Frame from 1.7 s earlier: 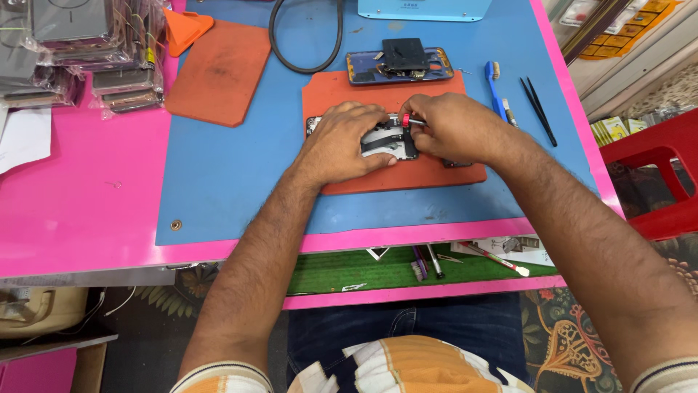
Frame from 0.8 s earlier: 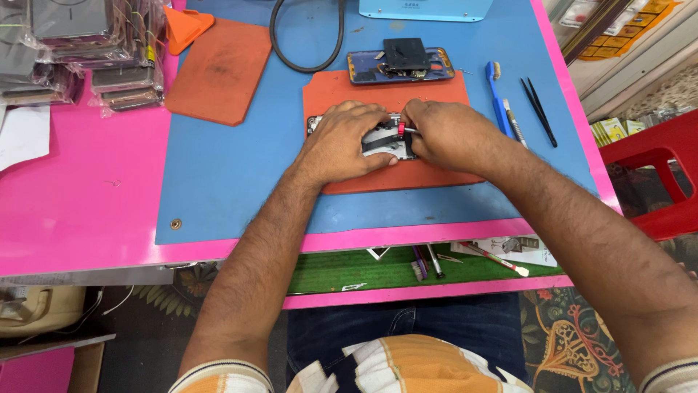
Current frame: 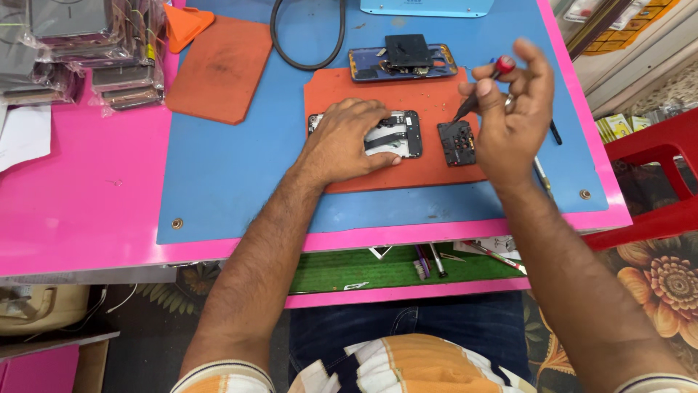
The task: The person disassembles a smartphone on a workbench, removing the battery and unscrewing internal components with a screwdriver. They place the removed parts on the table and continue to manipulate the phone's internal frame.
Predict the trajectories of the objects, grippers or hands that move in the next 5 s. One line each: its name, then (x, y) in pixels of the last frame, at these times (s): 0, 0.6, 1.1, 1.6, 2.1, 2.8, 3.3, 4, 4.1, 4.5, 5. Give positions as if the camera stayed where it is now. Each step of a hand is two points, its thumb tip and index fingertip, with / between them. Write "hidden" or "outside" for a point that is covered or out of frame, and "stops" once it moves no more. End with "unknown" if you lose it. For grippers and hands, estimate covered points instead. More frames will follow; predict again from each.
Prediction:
red-capped precision screwdriver: (477, 96) (443, 123) (439, 126) (429, 128) (436, 124) (437, 128) (439, 127) (436, 128) (437, 131) (438, 131) (445, 121)
right hand: (482, 86)/(512, 52) (446, 111)/(468, 89) (438, 113)/(459, 92) (425, 123)/(437, 96) (445, 115)/(452, 93) (445, 116)/(458, 99) (450, 116)/(461, 98) (444, 124)/(459, 99) (441, 123)/(458, 104) (446, 122)/(458, 100) (459, 114)/(473, 90)

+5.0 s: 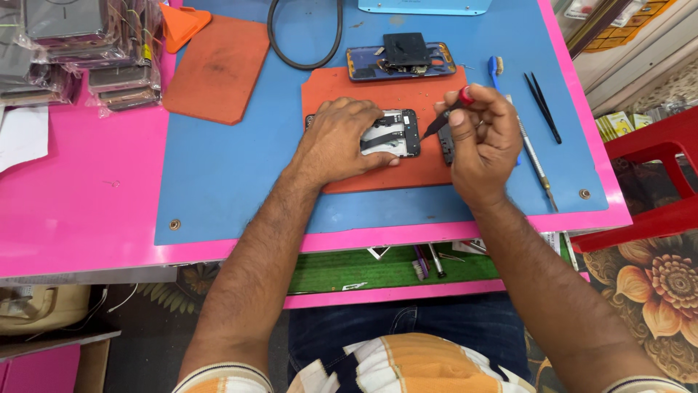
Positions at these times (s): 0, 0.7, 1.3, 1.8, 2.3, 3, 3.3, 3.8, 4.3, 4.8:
red-capped precision screwdriver: (442, 119) (476, 69) (481, 93) (481, 114) (502, 82) (435, 115) (430, 120) (427, 123) (420, 121) (420, 129)
right hand: (455, 112)/(469, 88) (487, 55)/(503, 34) (458, 100)/(459, 98) (468, 124)/(461, 117) (477, 83)/(468, 85) (416, 131)/(467, 66) (412, 136)/(449, 79) (406, 137)/(444, 82) (414, 129)/(425, 88) (430, 113)/(429, 88)

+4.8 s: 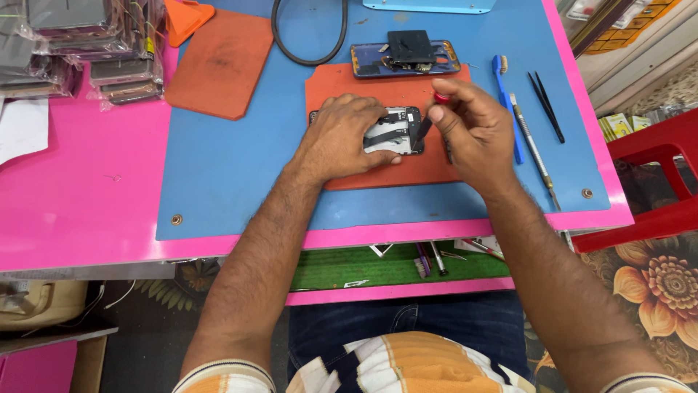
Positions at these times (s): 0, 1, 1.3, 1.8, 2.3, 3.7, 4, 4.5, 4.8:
red-capped precision screwdriver: (426, 124) (423, 122) (422, 124) (423, 126) (422, 126) (423, 141) (466, 100) (478, 90) (500, 86)
right hand: (436, 109)/(436, 83) (432, 118)/(436, 88) (432, 120)/(436, 90) (434, 115)/(434, 91) (434, 118)/(436, 89) (422, 145)/(420, 128) (460, 98)/(457, 91) (461, 85)/(463, 75) (494, 85)/(496, 56)

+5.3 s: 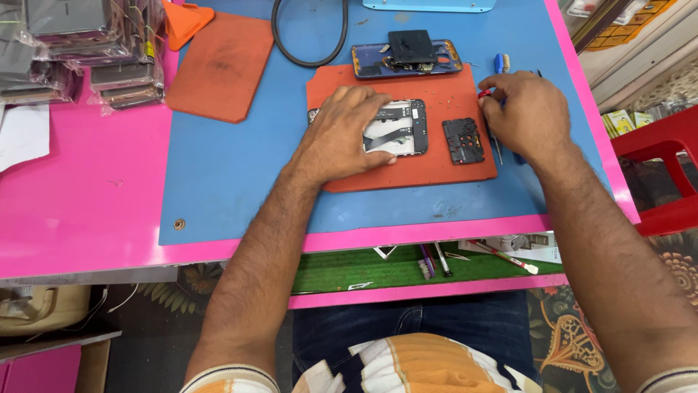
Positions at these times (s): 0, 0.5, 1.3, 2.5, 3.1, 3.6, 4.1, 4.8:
red-capped precision screwdriver: (491, 126) (505, 123) stops
double-ended metal pry tool: (537, 152) (537, 152) (542, 153) (497, 151) (492, 178) (486, 182) (505, 168) (489, 172)
right hand: (488, 100)/(485, 85) (563, 75)/(565, 68) (532, 122)/(537, 112) (453, 127)/(452, 115) (449, 148)/(452, 136) (446, 146)/(448, 136) (456, 140)/(454, 136) (448, 138)/(452, 126)

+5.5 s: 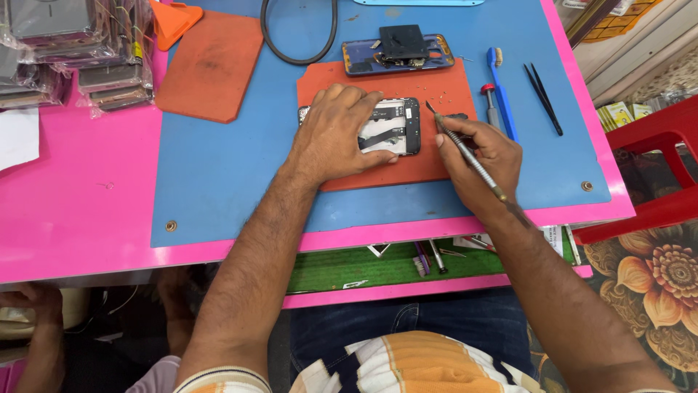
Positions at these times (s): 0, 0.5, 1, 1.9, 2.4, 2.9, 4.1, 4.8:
double-ended metal pry tool: (478, 166) (482, 185) (469, 192) (443, 199) (458, 188) (444, 194) (428, 194) (474, 179)
right hand: (441, 135)/(444, 119) (444, 154)/(453, 149) (432, 167)/(435, 156) (421, 172)/(419, 162) (426, 164)/(430, 156) (419, 168)/(422, 160) (412, 172)/(411, 164) (441, 158)/(443, 146)

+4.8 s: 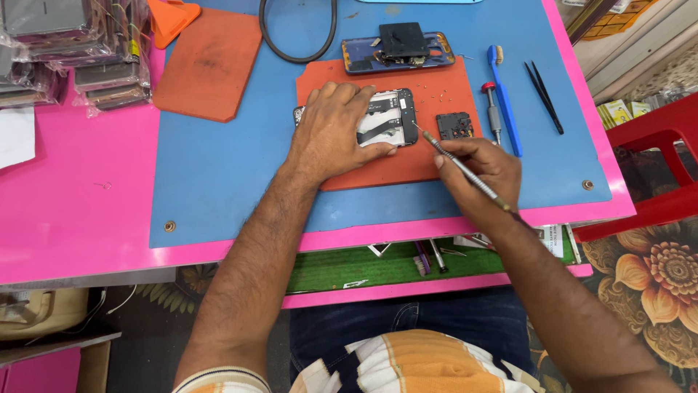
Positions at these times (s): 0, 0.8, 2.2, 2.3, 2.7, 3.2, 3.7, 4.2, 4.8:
double-ended metal pry tool: (473, 178) (482, 184) (492, 173) (489, 177) (477, 179) (469, 182) (497, 161) (501, 158) (498, 167)
right hand: (440, 157)/(443, 145) (450, 166)/(445, 161) (450, 156)/(448, 150) (453, 157)/(451, 151) (447, 157)/(443, 147) (442, 158)/(438, 148) (457, 146)/(456, 135) (467, 139)/(460, 134) (470, 142)/(458, 134)

